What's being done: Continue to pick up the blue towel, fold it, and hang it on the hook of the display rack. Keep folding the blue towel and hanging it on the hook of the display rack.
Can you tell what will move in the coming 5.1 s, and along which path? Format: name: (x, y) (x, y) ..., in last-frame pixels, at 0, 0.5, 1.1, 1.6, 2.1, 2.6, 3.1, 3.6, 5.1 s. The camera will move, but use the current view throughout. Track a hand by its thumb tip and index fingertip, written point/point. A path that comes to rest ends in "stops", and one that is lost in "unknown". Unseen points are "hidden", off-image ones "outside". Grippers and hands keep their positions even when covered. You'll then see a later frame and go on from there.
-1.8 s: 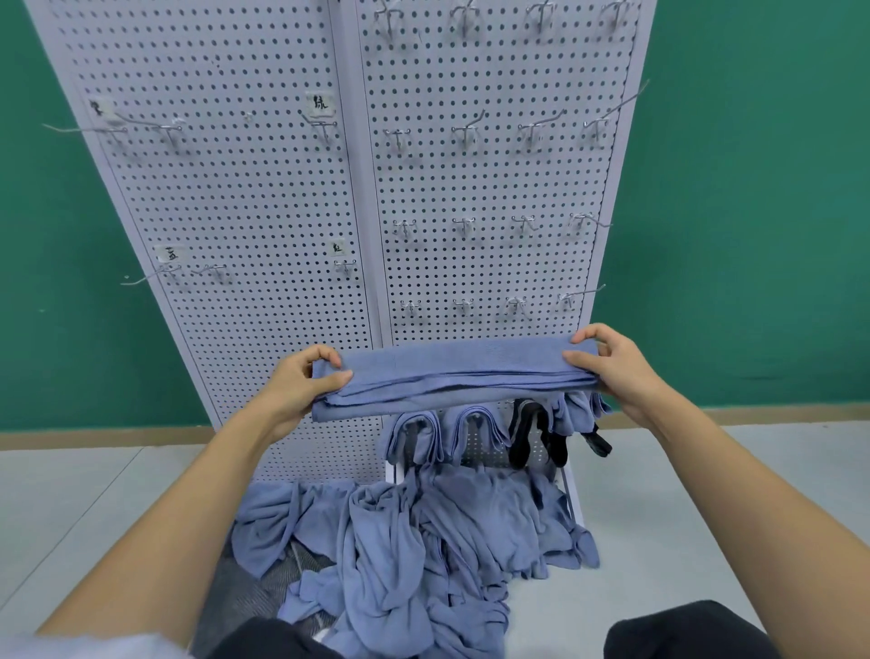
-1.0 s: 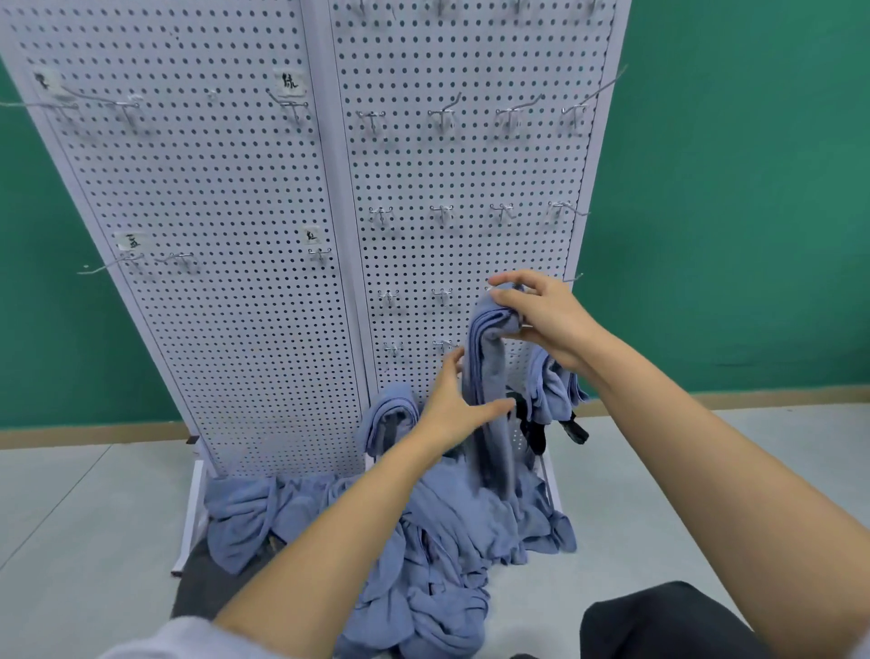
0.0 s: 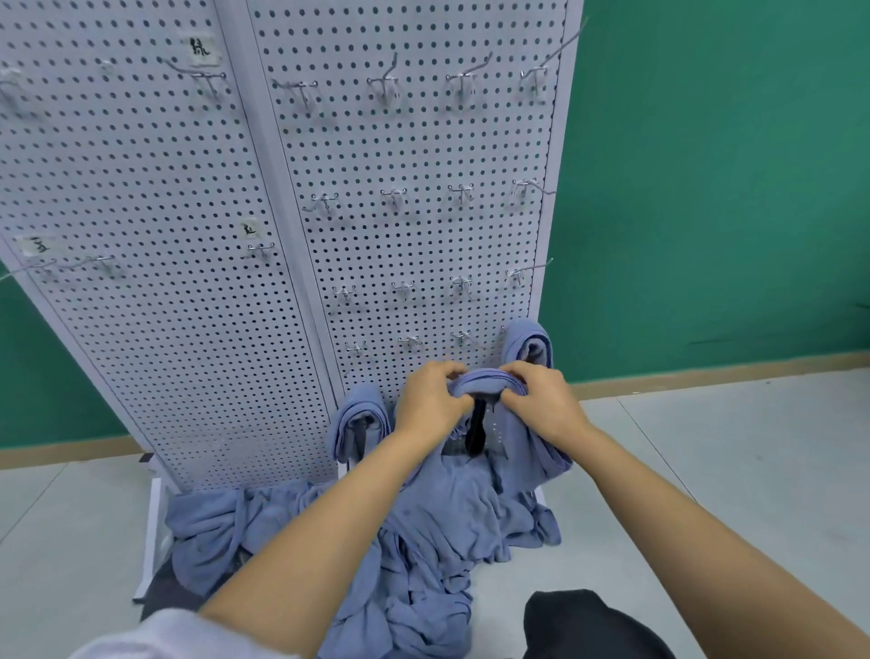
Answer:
blue towel: (485, 382) (485, 326) (478, 348) (478, 358) stops
blue towel: (455, 505) (455, 505) (455, 505) (455, 505) (455, 505) (455, 505) (435, 505) (413, 486) (386, 398)
left hand: (465, 395)/(472, 374) (464, 325)/(468, 312) (466, 370)/(456, 357) (457, 395)/(451, 386) (403, 497)/(410, 500) (407, 493)/(400, 491) (420, 493)/(405, 497) (415, 414)/(405, 413) (341, 269)/(349, 288)
right hand: (508, 391)/(495, 377) (506, 332)/(497, 318) (489, 370)/(500, 363) (495, 392)/(507, 396) (469, 505)/(474, 517) (458, 478)/(459, 476) (443, 500)/(449, 493) (437, 420)/(447, 408) (456, 302)/(444, 355)

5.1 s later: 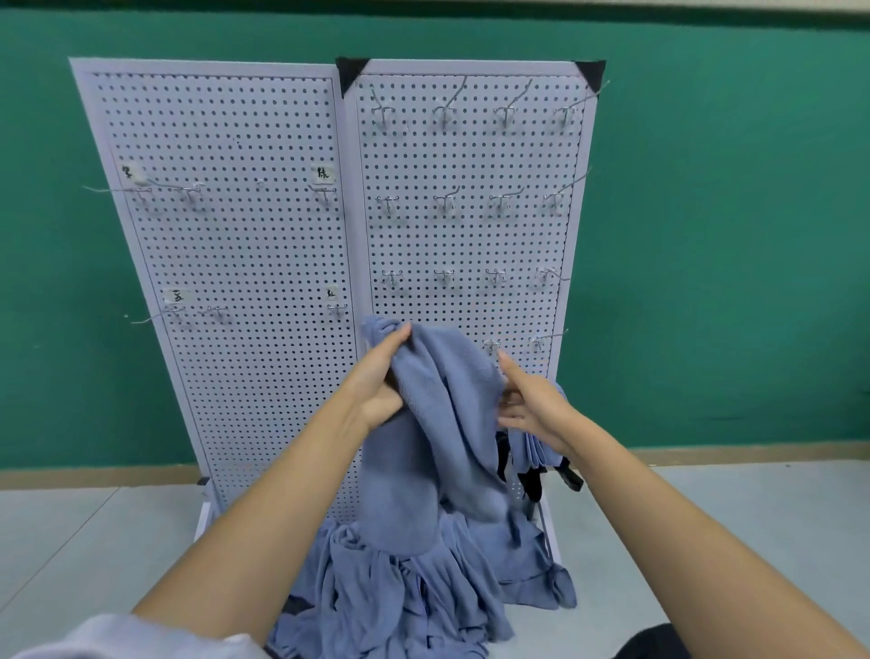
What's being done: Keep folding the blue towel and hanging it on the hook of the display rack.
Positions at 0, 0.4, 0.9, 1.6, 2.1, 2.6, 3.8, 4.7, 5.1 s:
blue towel: (432, 428) (454, 414) (445, 406) (449, 413) (441, 414) (440, 455) (453, 440) (471, 447) (469, 368)
left hand: (418, 325)/(425, 337) (404, 326)/(405, 335) (351, 310)/(354, 318) (340, 319)/(340, 306) (327, 328)/(329, 336) (398, 348)/(399, 351) (385, 343)/(399, 343) (430, 354)/(422, 344) (425, 430)/(429, 449)
right hand: (494, 353)/(482, 394) (515, 329)/(503, 333) (547, 303)/(539, 304) (551, 312)/(548, 301) (550, 324)/(555, 332) (481, 351)/(481, 353) (457, 349)/(460, 343) (456, 336)/(471, 344) (475, 270)/(483, 282)

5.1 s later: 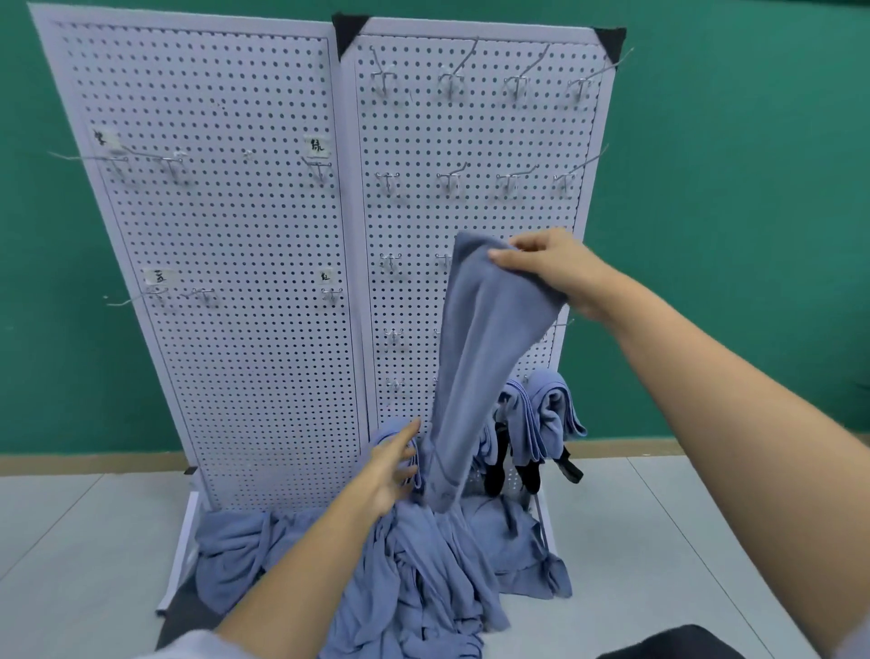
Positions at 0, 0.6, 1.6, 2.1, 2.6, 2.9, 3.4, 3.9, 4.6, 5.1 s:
blue towel: (476, 360) (460, 406) (410, 368) (425, 354) (443, 375) (432, 371) (454, 409) (456, 360) (452, 401) (449, 403)
left hand: (425, 424)/(429, 443) (360, 396)/(367, 400) (272, 355)/(298, 354) (332, 398)/(316, 406) (471, 385)/(427, 349) (405, 380)/(413, 366) (447, 404)/(459, 398) (443, 358)/(454, 349) (436, 417)/(437, 419) (422, 530)/(418, 529)
right hand: (486, 255)/(494, 268) (555, 355)/(551, 370) (541, 361)/(527, 358) (505, 281)/(500, 269) (457, 281)/(453, 273) (529, 343)/(526, 328) (458, 421)/(472, 401) (478, 362)/(475, 365) (468, 422)/(475, 425) (465, 536)/(468, 538)

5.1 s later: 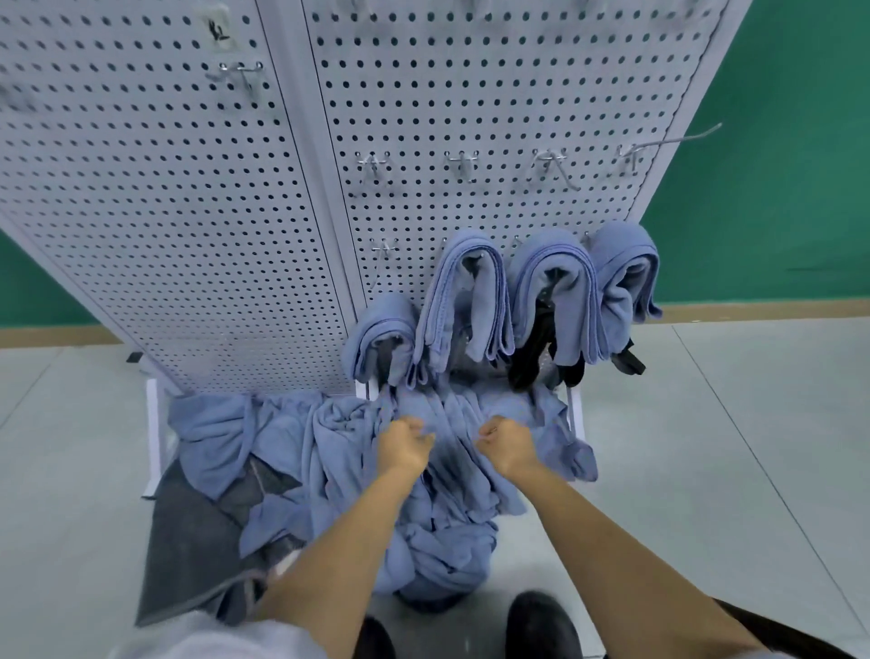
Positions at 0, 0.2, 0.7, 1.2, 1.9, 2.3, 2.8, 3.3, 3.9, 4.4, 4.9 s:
blue towel: (455, 455) (455, 455) (443, 453) (457, 437) (535, 530) (410, 549) (455, 495) (437, 384) (478, 314) (414, 278) (421, 305)
left hand: (430, 436)/(425, 433) (432, 455)/(423, 462) (428, 449)/(410, 454) (367, 354)/(375, 362) (474, 335)/(516, 345) (521, 300)/(568, 308) (564, 482)/(542, 427) outside outside outside outside
right hand: (484, 444)/(488, 450) (469, 459)/(474, 457) (451, 453)/(464, 457) (523, 354)/(541, 380) (564, 320)/(577, 380) (568, 401)/(489, 271) (593, 80)/(518, 63) (675, 155)/(665, 321) outside outside (767, 46)/(759, 46)

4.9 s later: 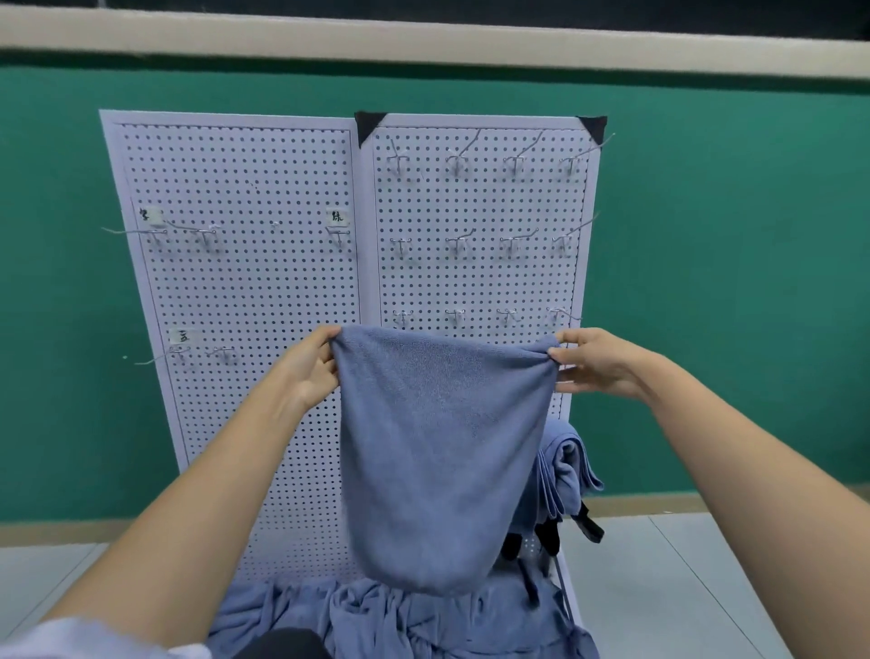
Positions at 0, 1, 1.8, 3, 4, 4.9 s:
blue towel: (438, 448) (463, 476) (453, 537) (470, 531) (485, 522) (439, 527)
left hand: (345, 329)/(354, 334) (350, 389)/(358, 374) (438, 452)/(440, 451) (422, 453)/(429, 454) (433, 472)/(428, 470) (353, 527)/(354, 531)
right hand: (547, 355)/(541, 357) (563, 380)/(554, 373) (464, 455)/(465, 453) (484, 452)/(492, 454) (460, 438)/(482, 454) (534, 480)/(525, 489)

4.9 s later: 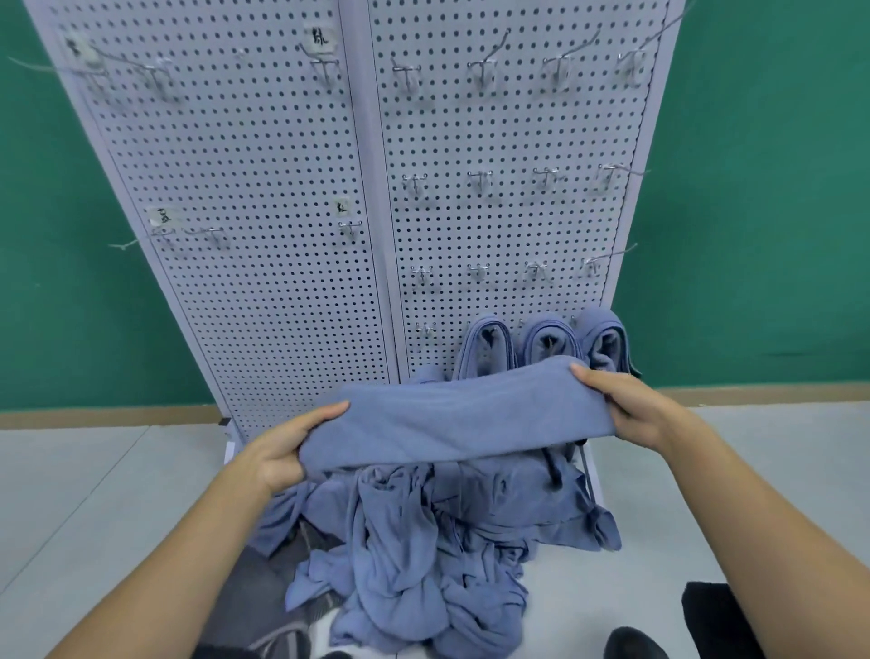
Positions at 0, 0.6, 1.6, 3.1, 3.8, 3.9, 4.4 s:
blue towel: (459, 419) (434, 380) (482, 349) (426, 327) (422, 351) (422, 351) (427, 364)
left hand: (361, 418)/(366, 421) (308, 387)/(322, 374) (383, 402)/(386, 382) (402, 331)/(409, 316) (405, 366)/(408, 346) (406, 367)/(408, 347) (410, 400)/(403, 388)
right hand: (570, 370)/(559, 380) (566, 393)/(549, 379) (492, 249)/(494, 237) (448, 335)/(445, 317) (440, 373)/(448, 358) (436, 366)/(445, 359) (444, 396)/(454, 371)

